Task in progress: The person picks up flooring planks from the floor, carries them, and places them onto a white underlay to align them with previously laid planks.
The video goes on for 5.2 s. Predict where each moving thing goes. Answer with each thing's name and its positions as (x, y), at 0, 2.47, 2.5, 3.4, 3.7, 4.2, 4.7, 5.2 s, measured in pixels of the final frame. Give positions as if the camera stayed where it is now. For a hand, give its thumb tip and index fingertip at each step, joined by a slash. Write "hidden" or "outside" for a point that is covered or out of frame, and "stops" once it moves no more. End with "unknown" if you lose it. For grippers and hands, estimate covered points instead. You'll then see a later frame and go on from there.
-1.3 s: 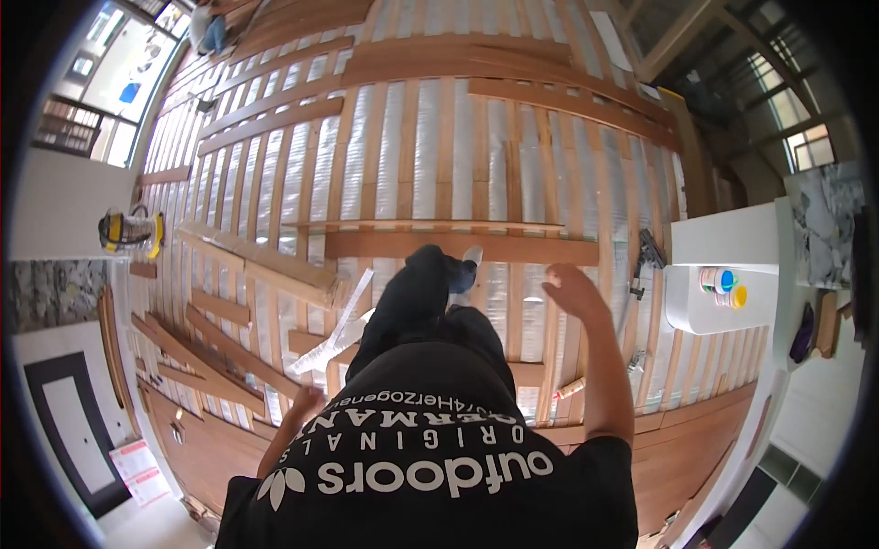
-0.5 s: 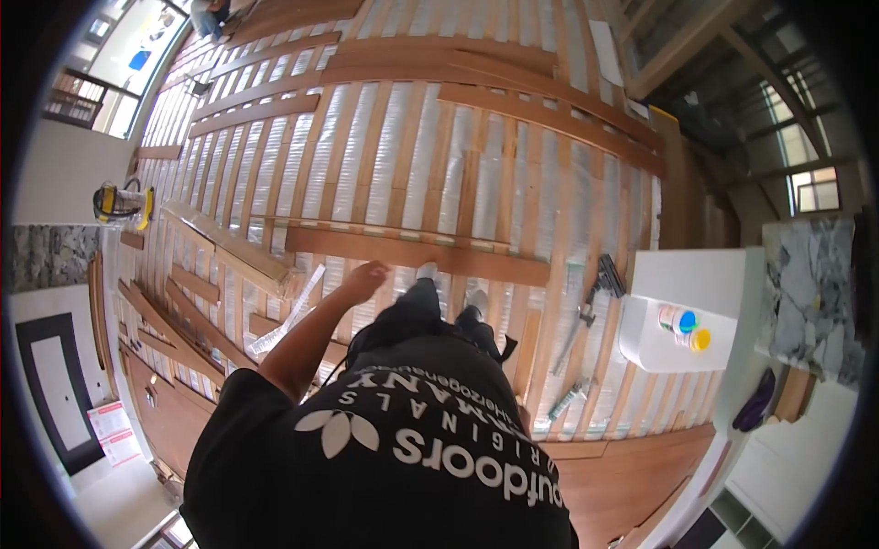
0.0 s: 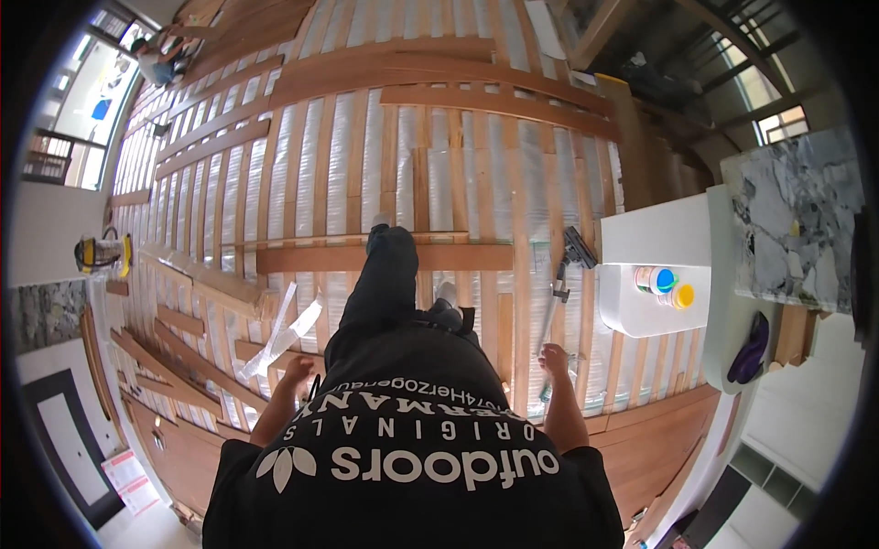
left hand: (313, 364)/(314, 358) (290, 90)/(292, 94) (285, 90)/(288, 94) (265, 25)/(267, 28) (252, 33)/(254, 37) (234, 21)/(236, 23) outside/(251, 3) (242, 8)/(244, 10)
right hand: (543, 346)/(540, 343) outside/(376, 1) (371, 2)/(371, 4) outside outside outside outside outside

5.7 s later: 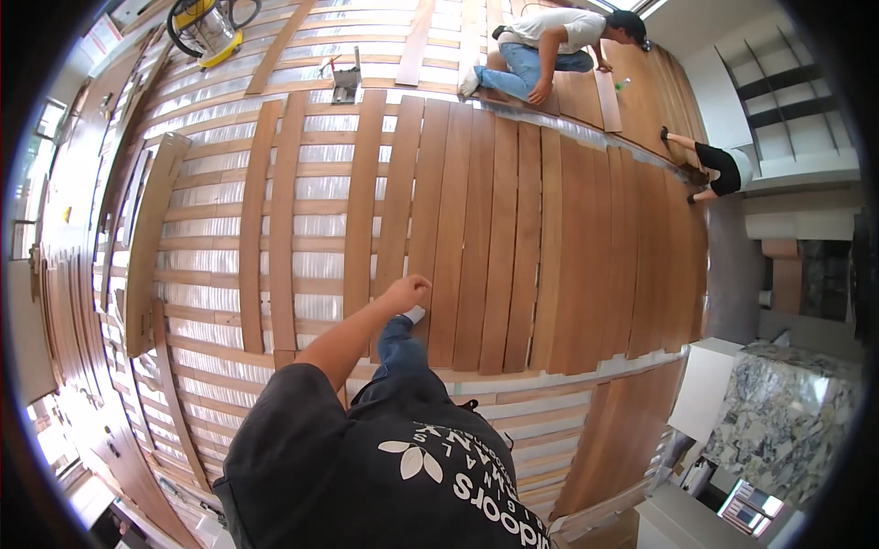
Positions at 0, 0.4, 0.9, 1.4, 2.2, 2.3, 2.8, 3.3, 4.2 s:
long brown wooden flooring plank: (453, 226) (453, 226) (453, 226) (453, 226) (453, 226) (453, 226) (453, 226) (448, 245) (456, 279)
left hand: (423, 291)/(425, 289) (352, 339)/(348, 344) (396, 303)/(394, 308) (364, 299)/(364, 302) (392, 317)/(393, 317) (385, 323)/(386, 323) (410, 361)/(414, 355) (409, 359)/(408, 356) (406, 363)/(402, 363)
right hand: (501, 440)/(496, 440) (497, 435)/(492, 437) (475, 459)/(476, 456) (406, 475)/(406, 470) (436, 476)/(437, 472) (445, 470)/(444, 466) (454, 380)/(454, 380) (448, 359)/(444, 364) (459, 382)/(459, 377)

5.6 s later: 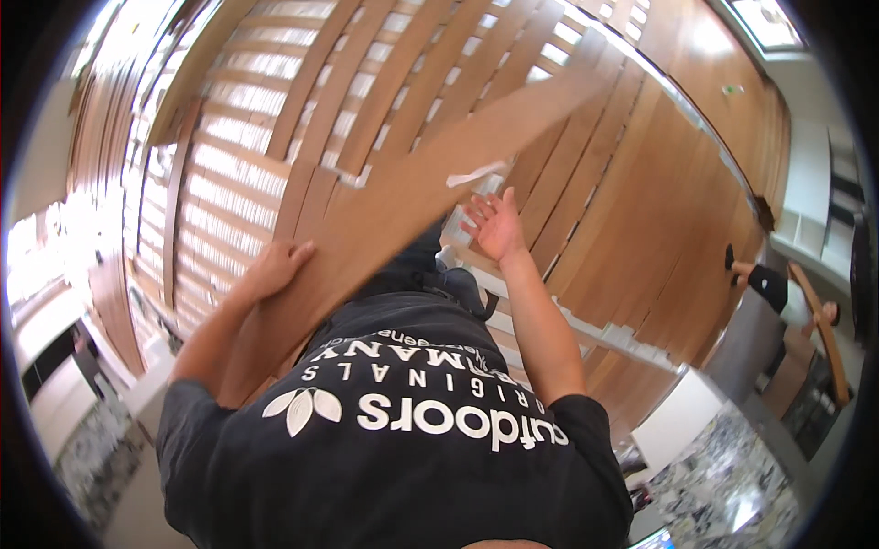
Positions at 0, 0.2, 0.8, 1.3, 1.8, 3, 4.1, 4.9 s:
long brown wooden flooring plank: (385, 213) (352, 301) (275, 304) (188, 309) (146, 292) (80, 233) hidden hidden
left hand: (312, 245)/(299, 256) (279, 346)/(264, 352) (248, 313)/(259, 318) (180, 321)/(199, 327) (144, 318)/(160, 326) (77, 254)/(84, 259) (46, 164)/(45, 169) unknown
right hand: (506, 196)/(482, 196) (435, 242)/(415, 241) (286, 296)/(284, 299) (332, 235)/(340, 240) (221, 145)/(227, 146) (87, 169)/(91, 166) unknown

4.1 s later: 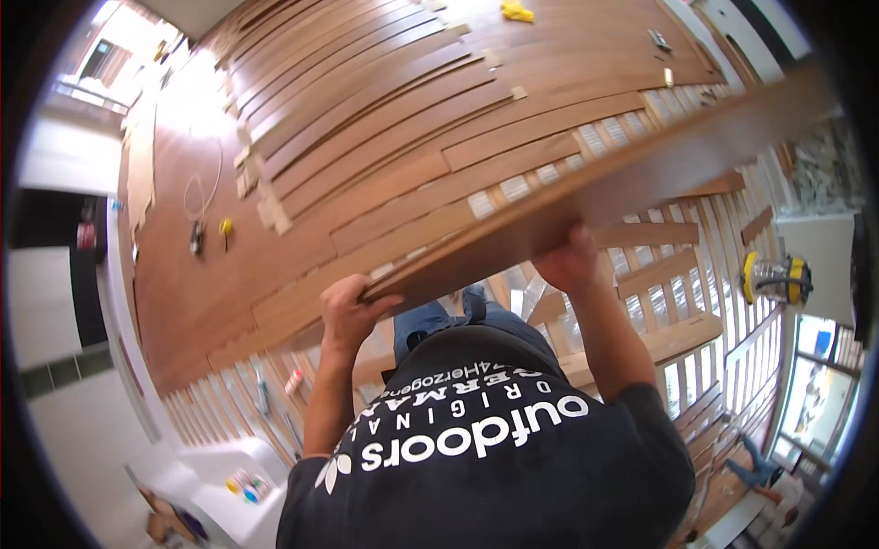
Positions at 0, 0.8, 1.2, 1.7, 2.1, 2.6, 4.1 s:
long brown wooden flooring plank: (529, 231) outside outside outside (610, 12) (609, 45) (574, 112)
left hand: (401, 300)/(372, 295) outside outside outside outside (629, 24)/(627, 32) (558, 105)/(553, 107)
right hand: (580, 232)/(545, 195) outside outside outside outside outside (482, 68)/(472, 68)

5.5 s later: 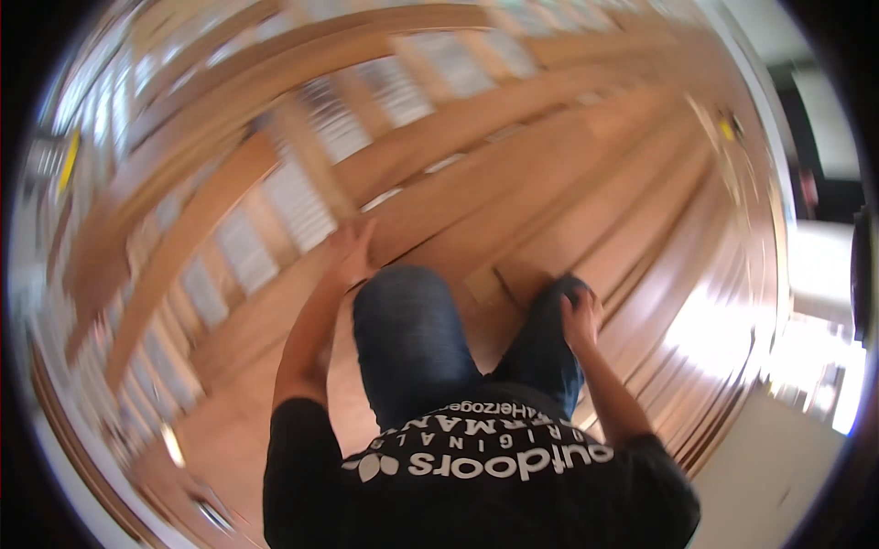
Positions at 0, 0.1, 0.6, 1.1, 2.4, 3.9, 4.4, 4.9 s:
long brown wooden flooring plank: (385, 231) (383, 227) (392, 222) (431, 223) (586, 186) (611, 178) stops
left hand: (381, 267)/(371, 219) (381, 262)/(378, 220) (355, 271)/(349, 236) (371, 284)/(365, 269) (571, 255)/(559, 252) outside outside outside
right hand: (565, 299)/(577, 291) (532, 290)/(542, 282) (453, 242)/(438, 236) (603, 214)/(588, 214) (604, 328)/(607, 310) (665, 415)/(659, 403) (649, 543)/(646, 530) outside

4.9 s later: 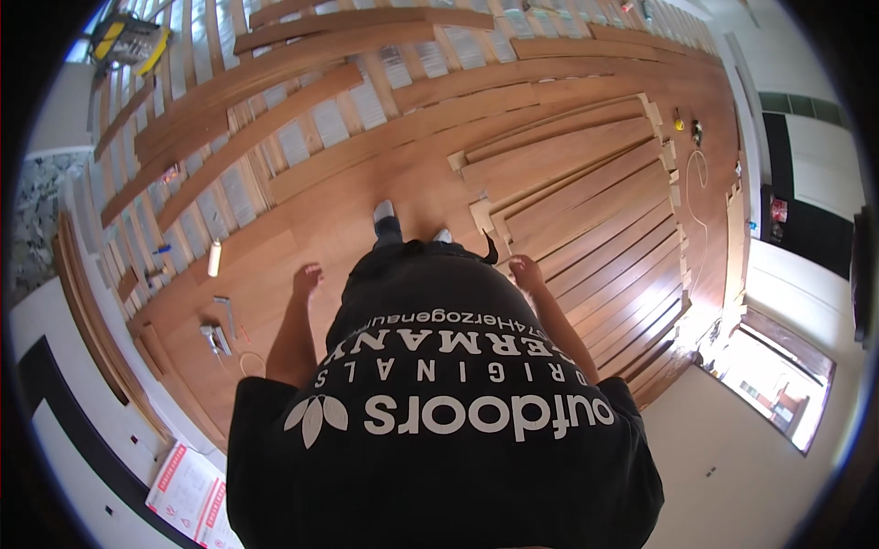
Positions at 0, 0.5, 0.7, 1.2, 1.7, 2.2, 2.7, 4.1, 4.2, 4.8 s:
left hand: (323, 269)/(324, 262) (324, 272)/(324, 266) (322, 253)/(323, 245) (327, 182)/(330, 177) (394, 104)/(396, 102) (450, 9)/(450, 11) (544, 19)/(540, 21) (671, 27)/(669, 27) (670, 30)/(669, 29) (727, 46)/(724, 46)
right hand: (511, 264)/(511, 258) (511, 240)/(511, 237) (506, 221)/(512, 222) (510, 235)/(511, 237) (561, 152)/(561, 155) (594, 131)/(590, 135) (627, 133)/(622, 136) (708, 116)/(706, 118) (715, 117)/(713, 119) (741, 116)/(737, 117)

